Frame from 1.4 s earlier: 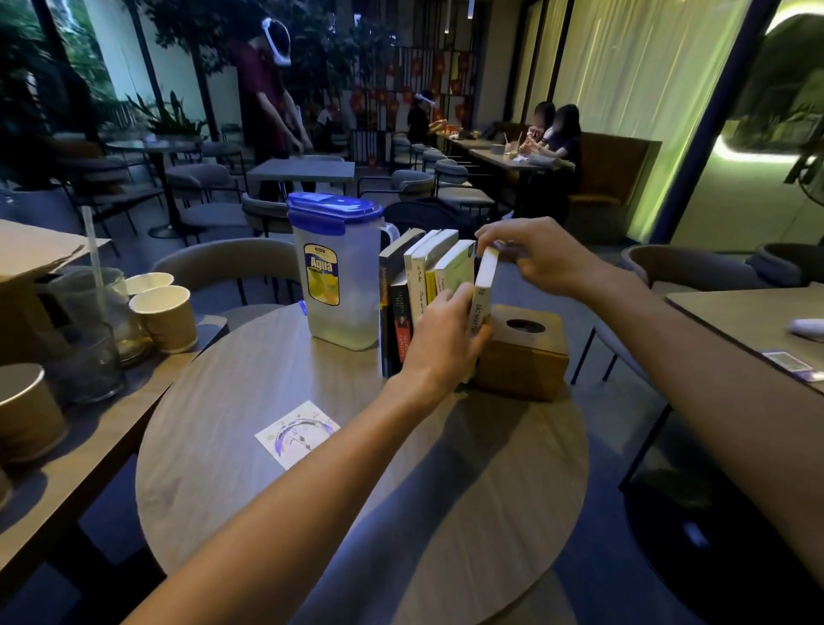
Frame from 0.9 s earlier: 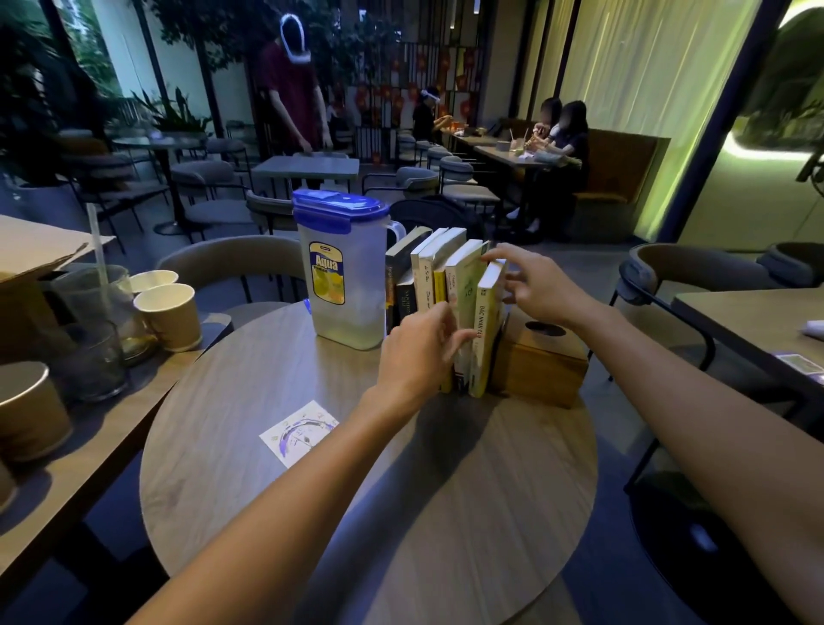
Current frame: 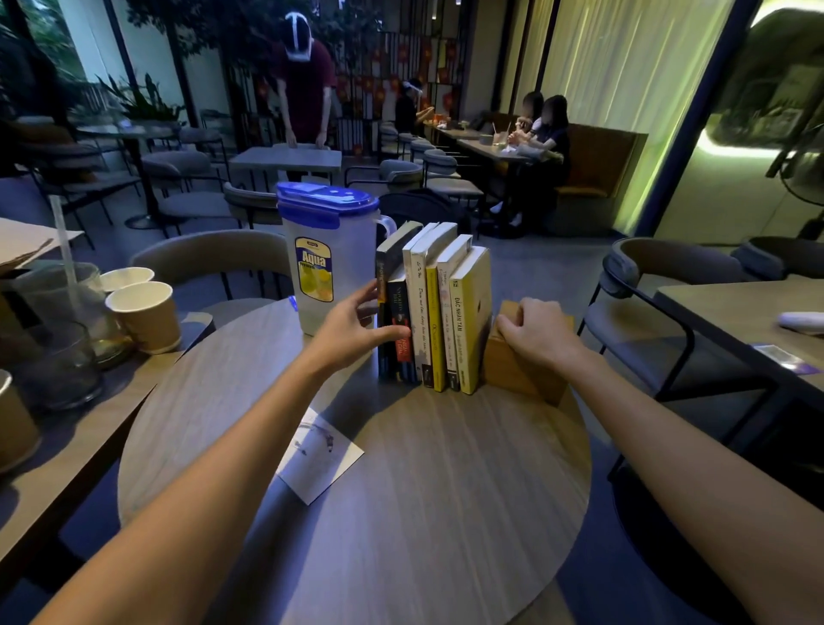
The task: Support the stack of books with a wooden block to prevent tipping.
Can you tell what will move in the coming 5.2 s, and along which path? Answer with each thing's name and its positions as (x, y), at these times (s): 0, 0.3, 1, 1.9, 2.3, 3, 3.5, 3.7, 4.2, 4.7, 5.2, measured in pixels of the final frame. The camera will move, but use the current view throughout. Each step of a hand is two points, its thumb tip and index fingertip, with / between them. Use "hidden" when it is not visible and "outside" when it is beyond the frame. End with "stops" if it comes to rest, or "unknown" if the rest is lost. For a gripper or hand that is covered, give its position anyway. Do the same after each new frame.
wooden tissue box: (527, 354) (522, 355) (501, 348) (506, 355) (502, 354) (502, 353) stops
left hand: (411, 332)/(387, 285) (409, 342)/(397, 274) (412, 341)/(392, 277) (436, 345)/(368, 269) (438, 339)/(377, 273) (414, 346)/(382, 279) (427, 344)/(376, 275) (427, 341)/(376, 274) (422, 340)/(381, 284) stops
right hand: (503, 313)/(516, 329) (484, 317)/(501, 309) (466, 314)/(461, 314) (479, 324)/(479, 320) (438, 338)/(447, 306) (436, 339)/(447, 310) (458, 207)/(466, 220) (427, 206)/(437, 218) (404, 221)/(415, 224) (409, 229)/(415, 223) (412, 227)/(418, 222)

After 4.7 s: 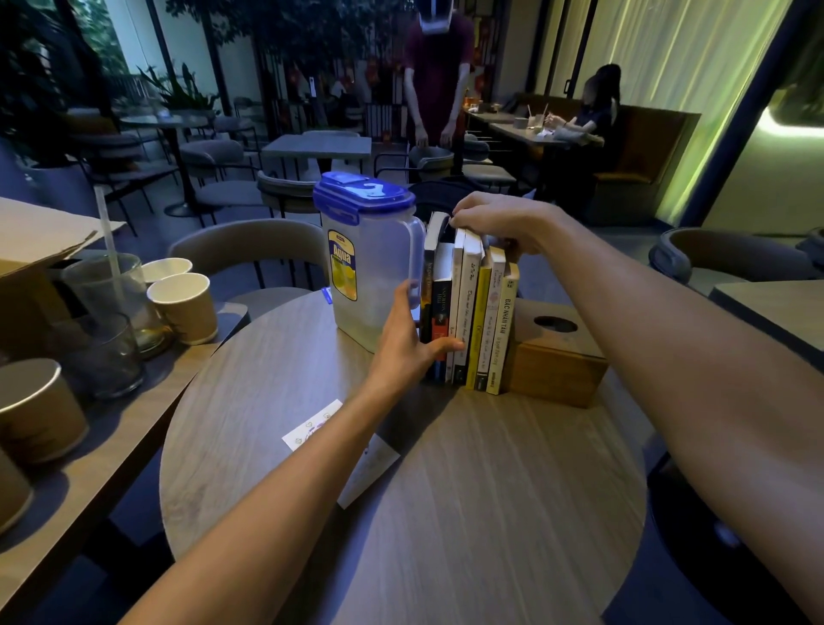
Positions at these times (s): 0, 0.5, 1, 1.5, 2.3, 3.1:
left hand: (461, 338)/(421, 284) (462, 338)/(420, 284) (461, 338)/(418, 278) (467, 340)/(417, 272) (471, 343)/(416, 276) (441, 347)/(422, 280)
right hand: (450, 221)/(456, 215) (453, 220)/(459, 213) (523, 211)/(526, 210) (512, 303)/(533, 328) (486, 332)/(500, 298) (487, 334)/(495, 301)

